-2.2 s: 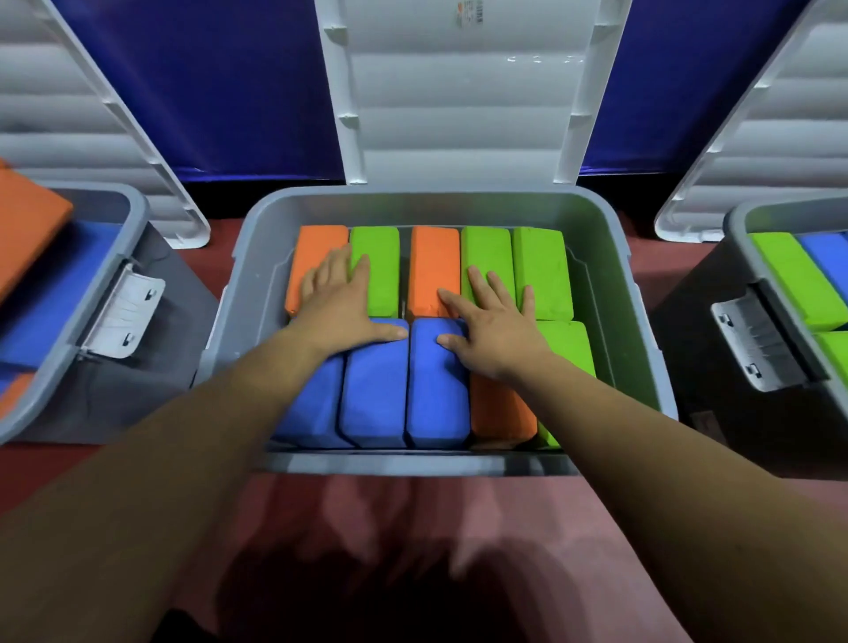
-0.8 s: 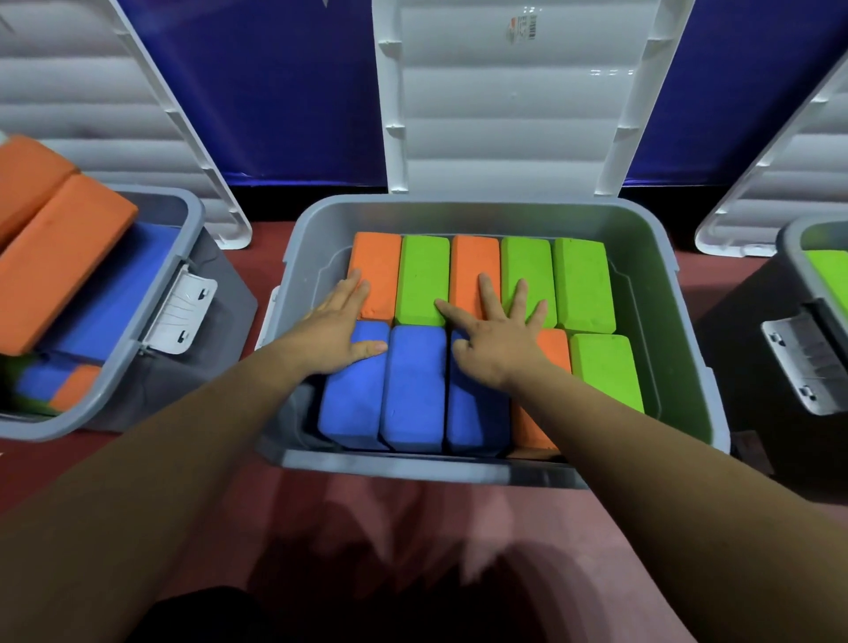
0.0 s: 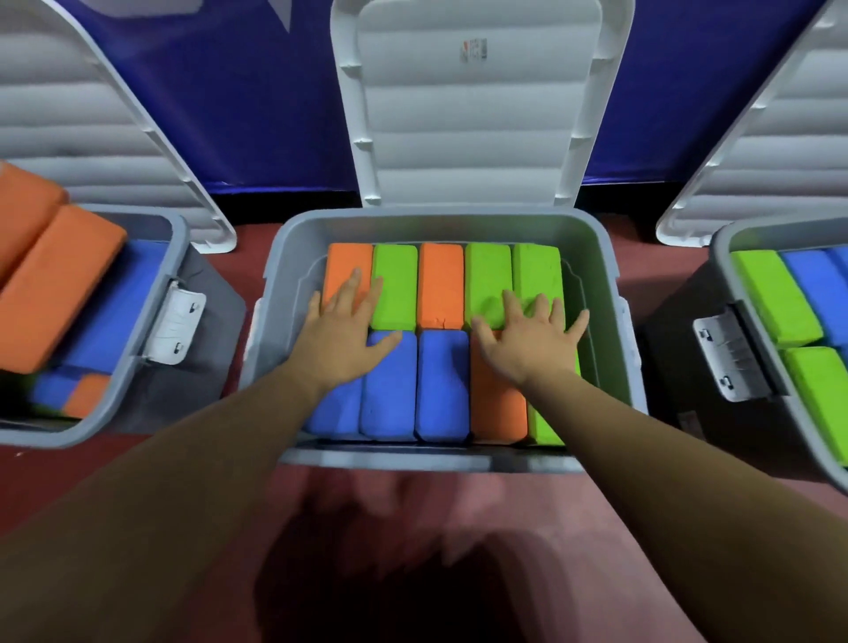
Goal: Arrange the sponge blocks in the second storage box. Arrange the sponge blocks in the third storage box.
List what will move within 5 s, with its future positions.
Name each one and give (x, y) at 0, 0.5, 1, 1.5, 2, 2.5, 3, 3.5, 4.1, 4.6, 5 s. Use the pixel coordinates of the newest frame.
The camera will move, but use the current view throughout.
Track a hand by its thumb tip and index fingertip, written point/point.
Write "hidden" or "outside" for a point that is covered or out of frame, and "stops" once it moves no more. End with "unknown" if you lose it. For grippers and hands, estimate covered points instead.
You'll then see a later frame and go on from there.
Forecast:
orange sponge block: (21, 212) (21, 212) (21, 212) (21, 212) (21, 212) outside outside outside (97, 246) (136, 266) (32, 260)
orange sponge block: (56, 285) (56, 285) (56, 285) (56, 285) (56, 285) (56, 285) outside (90, 267) (206, 332) (168, 260) (91, 379)

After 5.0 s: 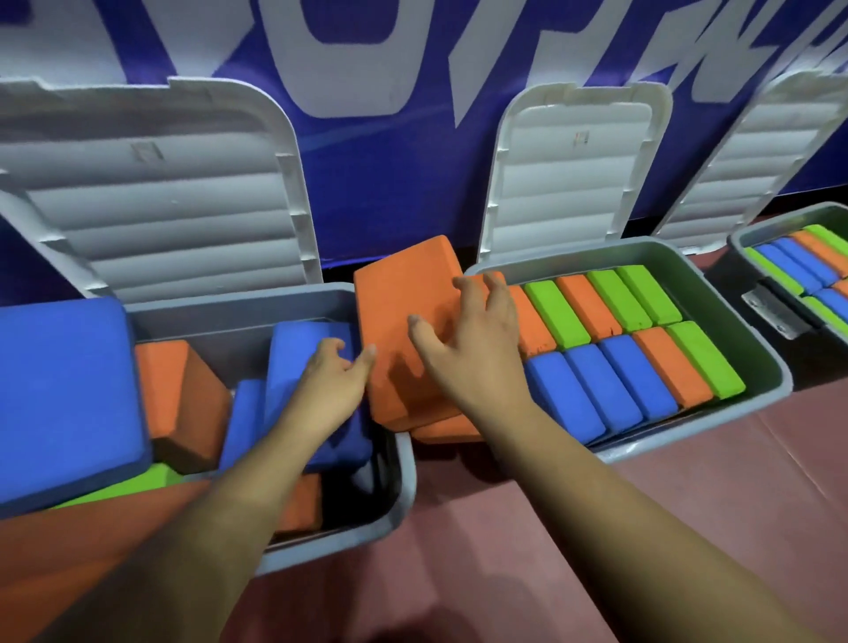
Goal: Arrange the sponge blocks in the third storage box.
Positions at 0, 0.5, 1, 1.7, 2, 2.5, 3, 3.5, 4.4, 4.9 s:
orange sponge block: (408, 325) (455, 382) stops
orange sponge block: (80, 557) (46, 600) (70, 518) (391, 280) (409, 294) (417, 297) stops
blue sponge block: (66, 400) (66, 400) (66, 400) (66, 400) (66, 400) (105, 411) (105, 367) (161, 424) (134, 470) (116, 489)
green sponge block: (126, 485) (126, 485) (126, 485) (126, 485) (126, 485) (126, 485) (126, 485) (103, 541) (43, 526) outside
left hand: (371, 342)/(344, 344) (109, 499)/(102, 491) outside (295, 285)/(279, 277) (352, 318)/(322, 300) (36, 425)/(0, 413) (43, 437)/(43, 425) (61, 592)/(82, 491) (73, 473)/outside (64, 475)/outside
right hand: (412, 317)/(454, 284) (125, 585)/(135, 478) (95, 541)/(129, 433) (483, 261)/(495, 230) (488, 283)/(496, 264) (166, 443)/(210, 384) (57, 424)/(119, 375) (75, 411)/(114, 336) (30, 422)/(95, 373) (30, 465)/(127, 364)

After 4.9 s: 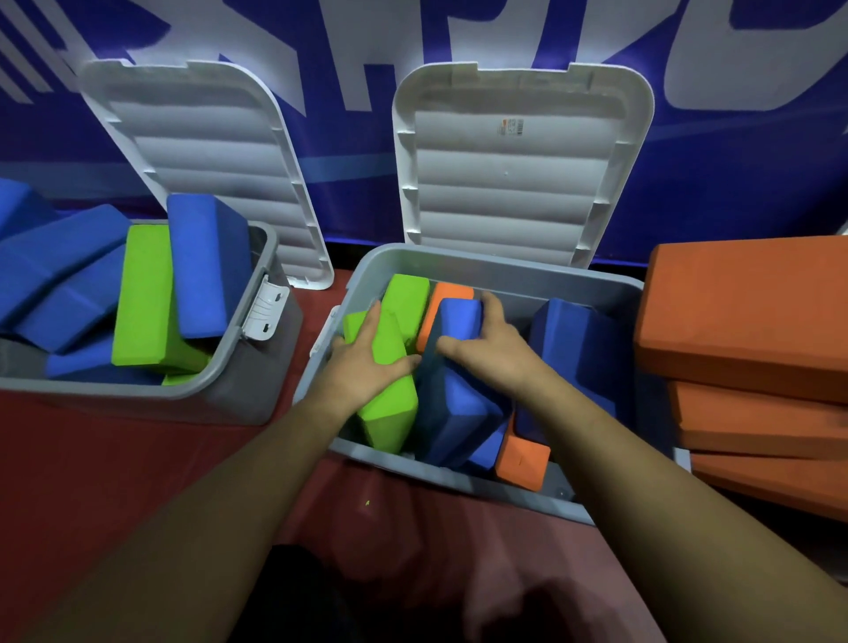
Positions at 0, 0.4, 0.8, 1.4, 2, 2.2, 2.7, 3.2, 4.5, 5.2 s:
blue sponge block: (457, 382) (436, 372) (409, 377) (429, 395) (428, 403) (439, 416) (481, 414) stops
green sponge block: (382, 382) (370, 367) (360, 373) (392, 388) (386, 402) (418, 403) stops
blue sponge block: (580, 365) (580, 365) (580, 365) (580, 365) (580, 365) (580, 365) (588, 371) (495, 333) (398, 310) (398, 310)
blue sponge block: (488, 448) (488, 448) (488, 448) (488, 448) (488, 448) (488, 448) (488, 448) (488, 448) (502, 397) (486, 420)
orange sponge block: (523, 457) (523, 457) (523, 457) (523, 457) (523, 457) (523, 457) (523, 457) (523, 457) (545, 409) (532, 426)
left hand: (415, 357)/(377, 304) (392, 347)/(392, 288) (379, 335)/(374, 306) (404, 376)/(401, 347) (396, 366)/(389, 340) (448, 364)/(437, 342) (573, 400)/(521, 388) (443, 319)/(448, 326) (513, 369)/(475, 384) (479, 406)/(481, 359)
right hand: (431, 339)/(478, 291) (412, 342)/(460, 293) (411, 358)/(437, 314) (428, 397)/(445, 394) (431, 389)/(447, 412) (514, 397)/(522, 391) (584, 419)/(595, 432) (507, 373)/(512, 366) (550, 398)/(550, 412) (542, 419)/(560, 403)

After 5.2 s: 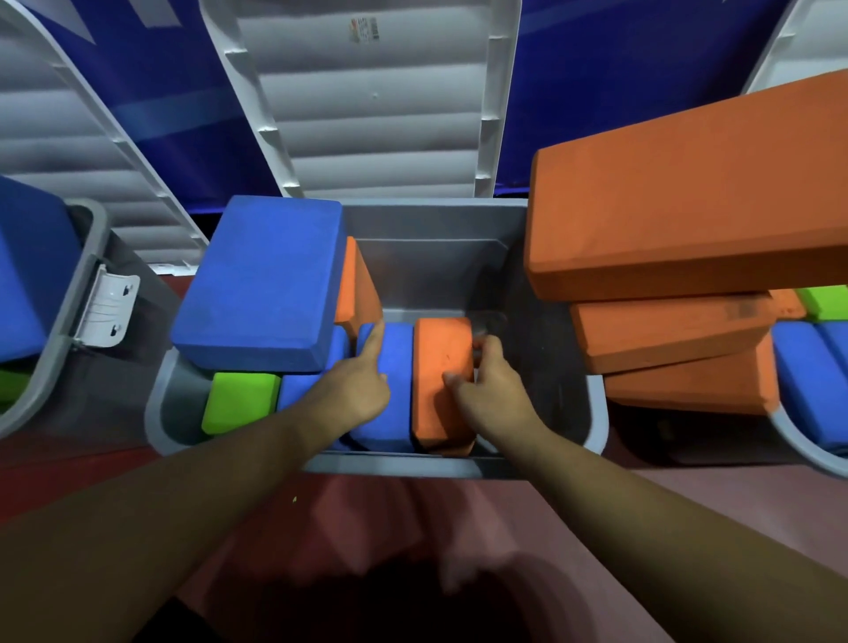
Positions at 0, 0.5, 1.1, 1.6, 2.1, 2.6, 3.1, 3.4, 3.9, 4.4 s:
orange sponge block: (673, 331) (673, 331) (673, 331) (673, 331) (673, 331) (597, 247) (524, 235) (463, 239) (444, 262) (431, 277)
orange sponge block: (689, 192) (689, 192) (683, 191) (609, 197) (440, 206) (410, 193) (385, 233) (380, 233) (386, 262) (384, 269)
left hand: (381, 372)/(377, 318) (381, 371)/(413, 315) (467, 212)/(471, 220) (555, 243)/(541, 193) (524, 162)/(437, 144) (431, 201)/(370, 150) (405, 257)/(370, 191) (403, 238)/(377, 191) (411, 287)/(414, 265) (413, 316)/(409, 271)
right hand: (449, 373)/(469, 350) (451, 376)/(471, 369) (533, 235)/(541, 212) (814, 116)/(807, 135) (491, 185)/(481, 184) (632, 273)/(718, 276) (536, 170)/(610, 144) (449, 149)/(498, 123) (446, 242)/(466, 211) (429, 267)/(446, 246)

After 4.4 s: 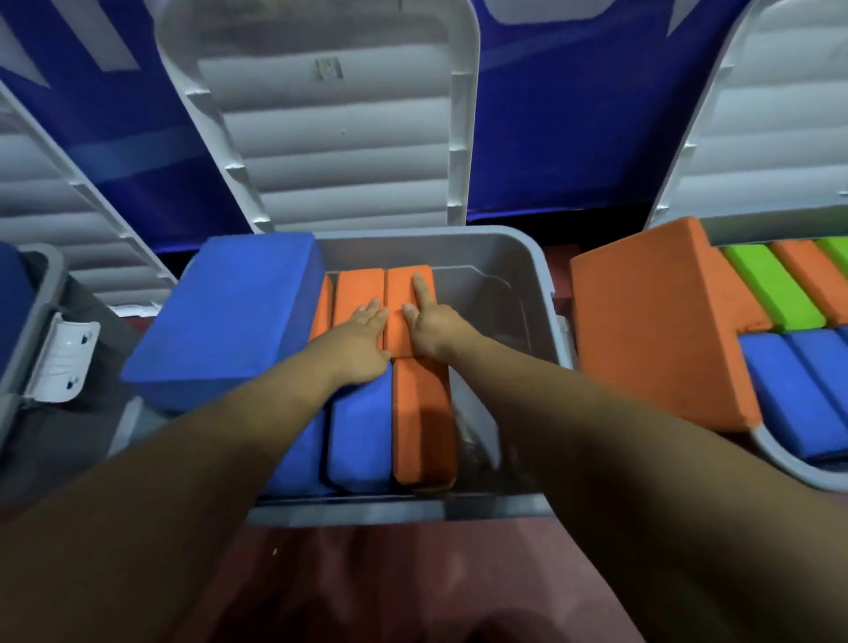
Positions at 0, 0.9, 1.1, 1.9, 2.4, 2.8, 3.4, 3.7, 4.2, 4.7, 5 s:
orange sponge block: (660, 325) (674, 321) (682, 326) (515, 206) (484, 416) stops
blue sponge block: (232, 316) (232, 316) (232, 316) (271, 318) (280, 316) (330, 245) (497, 226) (499, 251) (463, 305) stops
left hand: (392, 350)/(385, 303) (746, 348)/(655, 326) (706, 328)/(653, 328) (241, 306)/(171, 287) (254, 343)/(183, 343) (275, 252)/(248, 297) (466, 407)/(422, 317) (464, 416)/(420, 317) (476, 410)/(424, 317) (418, 387)/(414, 315) (415, 391)/(409, 319)
right hand: (405, 299)/(421, 275) (738, 372)/(749, 391) (713, 386)/(758, 361) (501, 184)/(603, 98) (454, 394)/(486, 351) (437, 267)/(435, 281) (503, 189)/(550, 139) (489, 219)/(530, 183) (478, 331)/(466, 295) (441, 358)/(454, 314) (448, 418)/(452, 330)

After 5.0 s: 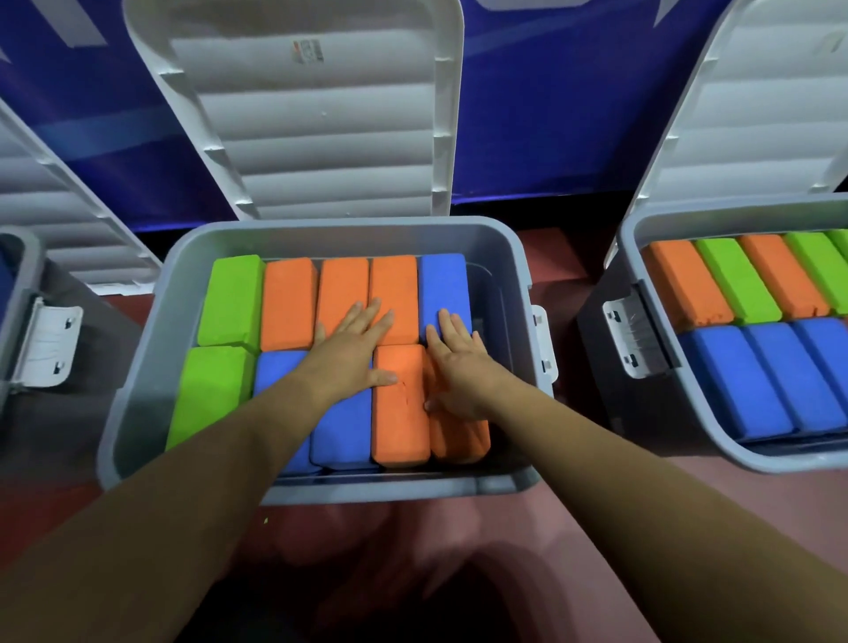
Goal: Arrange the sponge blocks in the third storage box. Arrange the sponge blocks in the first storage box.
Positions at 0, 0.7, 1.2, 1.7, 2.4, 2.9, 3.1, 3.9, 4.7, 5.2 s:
blue sponge block: outside outside outside outside outside outside outside (108, 344) (18, 395) (18, 395)

